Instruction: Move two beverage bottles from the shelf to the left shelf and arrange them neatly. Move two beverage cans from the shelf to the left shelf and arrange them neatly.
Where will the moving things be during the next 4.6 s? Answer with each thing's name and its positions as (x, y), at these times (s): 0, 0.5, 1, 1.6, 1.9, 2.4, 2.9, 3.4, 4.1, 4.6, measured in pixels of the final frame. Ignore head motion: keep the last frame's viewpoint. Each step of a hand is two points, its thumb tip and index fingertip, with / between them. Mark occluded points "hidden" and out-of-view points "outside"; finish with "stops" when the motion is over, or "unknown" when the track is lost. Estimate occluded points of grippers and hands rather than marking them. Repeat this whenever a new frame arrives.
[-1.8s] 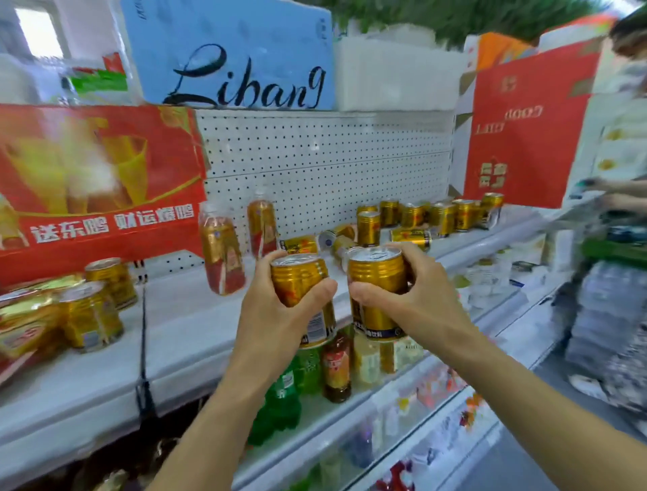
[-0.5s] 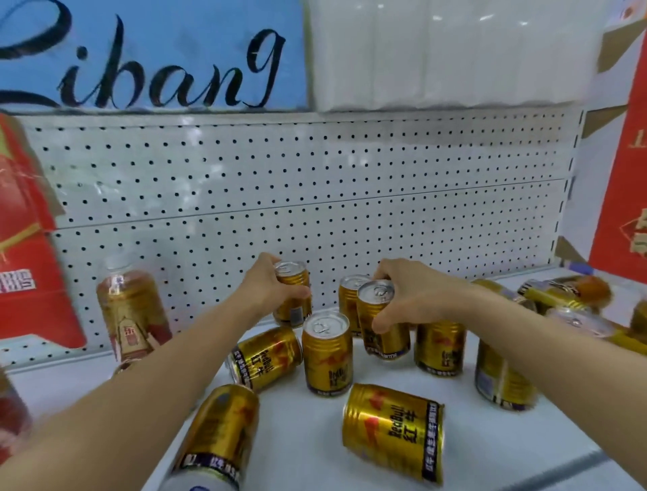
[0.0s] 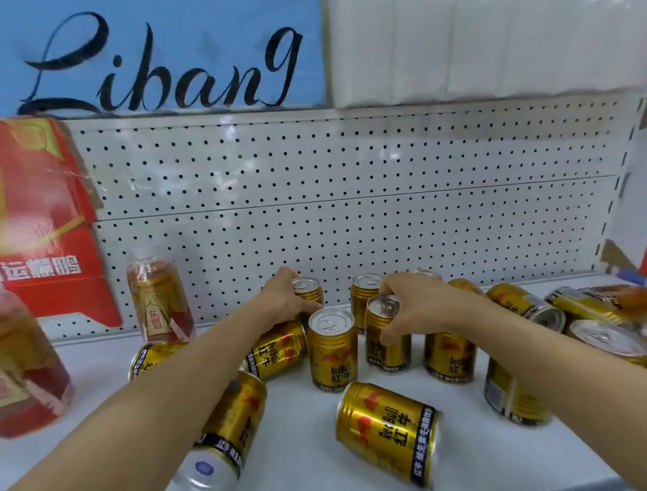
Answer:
gold and red drink bottle: (25, 364) (25, 364) (32, 355) (40, 345) (35, 344) outside outside hidden outside outside
gold and red drink bottle: (160, 299) (160, 299) (160, 299) (159, 301) (138, 306) outside outside hidden outside outside
left hand: (324, 308)/(299, 279) (302, 299)/(272, 253) (74, 356)/outside (51, 330)/outside (38, 332)/outside outside unknown
right hand: (378, 340)/(379, 297) (353, 310)/(347, 259) (152, 326)/(163, 254) (123, 295)/(165, 267) (98, 306)/(140, 273) outside unknown

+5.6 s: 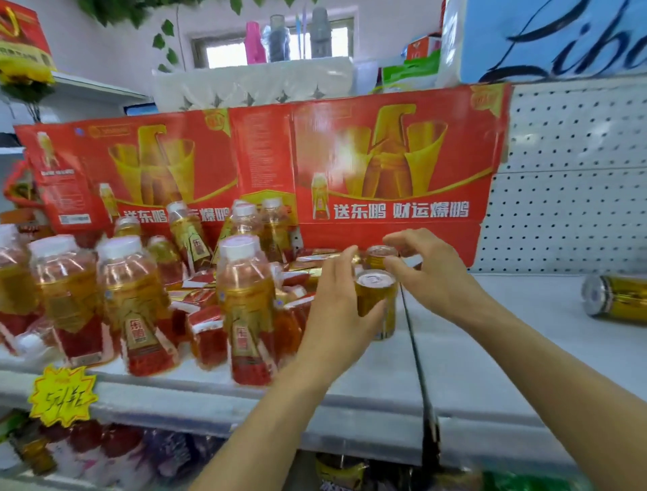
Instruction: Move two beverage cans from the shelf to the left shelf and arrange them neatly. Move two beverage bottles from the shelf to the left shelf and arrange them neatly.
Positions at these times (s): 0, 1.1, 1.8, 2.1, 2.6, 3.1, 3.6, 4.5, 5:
gold Red Bull can: (375, 304) (398, 311) outside outside outside outside outside outside outside
gold Red Bull can: (381, 259) (460, 282) outside outside outside outside outside outside outside
left hand: (390, 296)/(358, 240) (434, 308)/(406, 260) outside outside outside outside outside outside outside
right hand: (385, 258)/(381, 240) (468, 273)/(465, 241) outside unknown

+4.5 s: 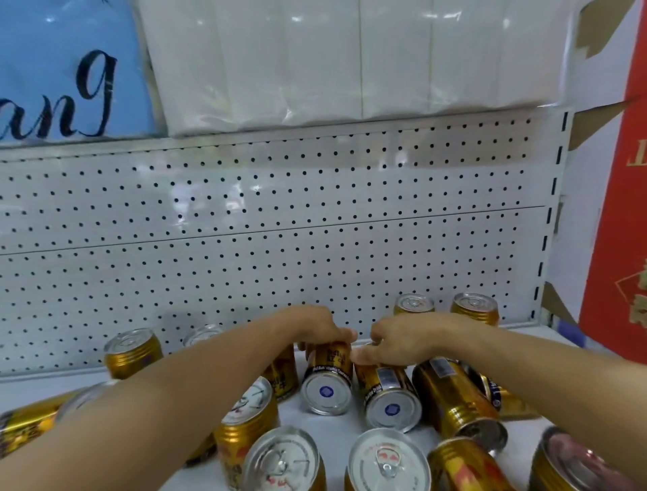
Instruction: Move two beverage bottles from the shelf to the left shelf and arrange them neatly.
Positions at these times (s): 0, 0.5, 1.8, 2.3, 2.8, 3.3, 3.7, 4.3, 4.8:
gold Red Bull can: (327, 375) (325, 352) (318, 335) stops
gold Red Bull can: (385, 390) (388, 389) (384, 372) stops
gold Red Bull can: (457, 403) (457, 403) (456, 399) (451, 384) (436, 360) (446, 370) (448, 372) (446, 365) (446, 365)
gold Red Bull can: (505, 395) (505, 395) (505, 395) (505, 395) (512, 385) (517, 384) (524, 369) (514, 357) (514, 357)
gold Red Bull can: (581, 464) (581, 464) (581, 464) (581, 464) (581, 464) (581, 464) (581, 464) (581, 464) (536, 457)
gold Red Bull can: (388, 465) (388, 465) (388, 465) (388, 465) (388, 465) (388, 465) (388, 465) (388, 465) outside
left hand: (360, 332)/(323, 343) (351, 320)/(325, 310) (416, 421)/(405, 367) (457, 392)/(448, 339) (452, 376)/(443, 320) (465, 380)/(448, 332) (467, 369)/(449, 328) (515, 461)/(466, 351) outside/(441, 412)
right hand: (345, 355)/(379, 350) (350, 372)/(379, 353) (481, 431)/(412, 353) (436, 364)/(438, 371) (499, 411)/(460, 345) (526, 417)/(497, 354) (527, 393)/(496, 329) (584, 454)/(500, 368) outside/(524, 425)

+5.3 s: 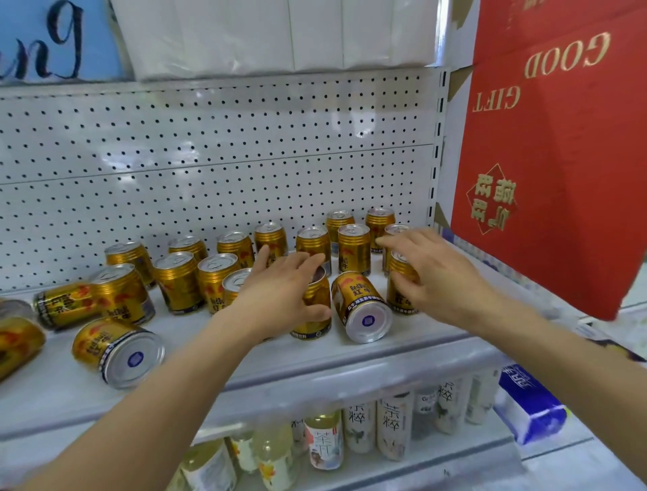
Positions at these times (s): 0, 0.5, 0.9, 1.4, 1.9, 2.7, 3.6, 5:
gold Red Bull can: (361, 306) (362, 304) (352, 282) (351, 291) (306, 300) (306, 300) hidden hidden
gold Red Bull can: (311, 303) (308, 301) (305, 301) (299, 297) (299, 297) (299, 297) (299, 297) hidden
gold Red Bull can: (117, 351) (117, 351) (117, 351) (117, 351) (117, 351) (111, 350) (137, 318) hidden
gold Red Bull can: (12, 346) (12, 346) (12, 346) (12, 346) (12, 346) (4, 360) (69, 332) (55, 335)
gold Red Bull can: (66, 305) (66, 305) (66, 305) (66, 305) (66, 305) (66, 305) (66, 305) (11, 303)
left hand: (333, 305)/(325, 247) (321, 305)/(305, 252) (321, 304)/(303, 250) (303, 306)/(288, 252) (77, 355)/(55, 289) (12, 357)/(20, 330) (49, 347)/(48, 294) outside
right hand: (390, 272)/(375, 233) (336, 295)/(361, 270) (336, 286)/(354, 242) (329, 291)/(352, 230) (95, 328)/(108, 290) (63, 377)/(124, 331) (97, 310)/(143, 272) (14, 319)/(33, 276)

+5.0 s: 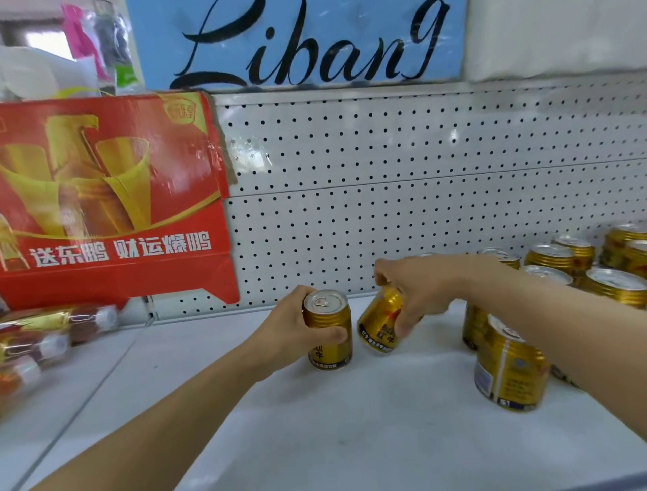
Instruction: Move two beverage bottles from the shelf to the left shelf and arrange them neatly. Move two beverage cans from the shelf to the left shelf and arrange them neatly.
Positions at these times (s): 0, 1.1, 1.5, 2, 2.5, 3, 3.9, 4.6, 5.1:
gold and red drink bottle: (66, 324) (66, 324) (66, 324) (66, 324) (55, 324) (59, 300) (83, 291) (48, 265) (48, 265)
gold and red drink bottle: (28, 347) (28, 347) (28, 347) (23, 350) (17, 353) (20, 349) (29, 299) outside outside
left hand: (344, 334)/(327, 301) (268, 470)/(225, 361) outside outside/(5, 317) outside/(10, 333) outside/(29, 325) (44, 301)/(35, 282) outside outside
right hand: (395, 338)/(378, 288) (287, 401)/(281, 335) outside (60, 352)/(72, 310) (92, 335)/(95, 307) (93, 299)/(94, 275) (62, 243)/(65, 227) outside outside

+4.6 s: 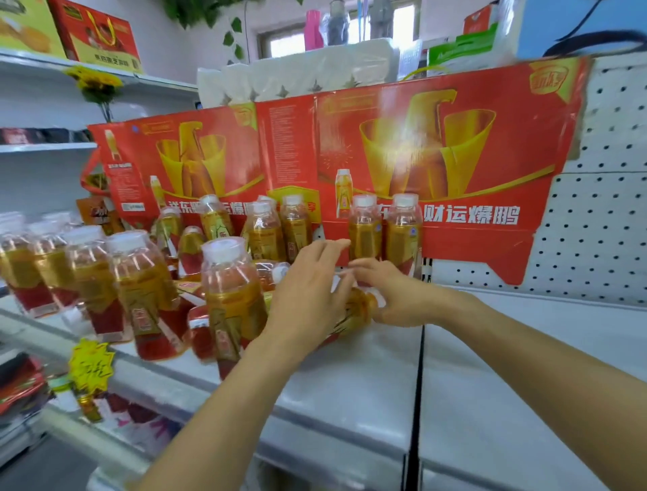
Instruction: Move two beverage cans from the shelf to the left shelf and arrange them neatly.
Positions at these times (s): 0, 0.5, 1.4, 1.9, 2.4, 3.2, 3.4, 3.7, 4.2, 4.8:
gold and red drink bottle: (234, 306) (246, 307) (341, 285) (357, 260) (350, 258) stops
gold and red drink bottle: (344, 312) (335, 335) (386, 286) (398, 260) (386, 258) stops
gold and red drink bottle: (202, 329) (202, 329) (202, 329) (202, 329) (212, 307) (230, 343) (235, 342) (276, 342) (310, 296) (321, 276)
gold and red drink bottle: (265, 275) (265, 275) (265, 275) (265, 275) (265, 275) (241, 288) (252, 289) (261, 283) (304, 278) (329, 282)
left hand: (353, 272)/(349, 235) (264, 310)/(203, 238) (356, 305)/(328, 263) (364, 278)/(347, 244) (264, 323)/(259, 278) (262, 291)/(272, 256) (271, 301)/(280, 275) (279, 291)/(282, 273) (315, 267)/(309, 244) (322, 246)/(318, 224)
right hand: (368, 312)/(339, 276) (359, 365)/(366, 314) (376, 262)/(395, 234) (387, 242)/(399, 217) (326, 276)/(354, 244) (262, 305)/(299, 312) (250, 304)/(303, 298) (286, 308)/(332, 300) (329, 289)/(382, 234) (354, 244)/(412, 213)

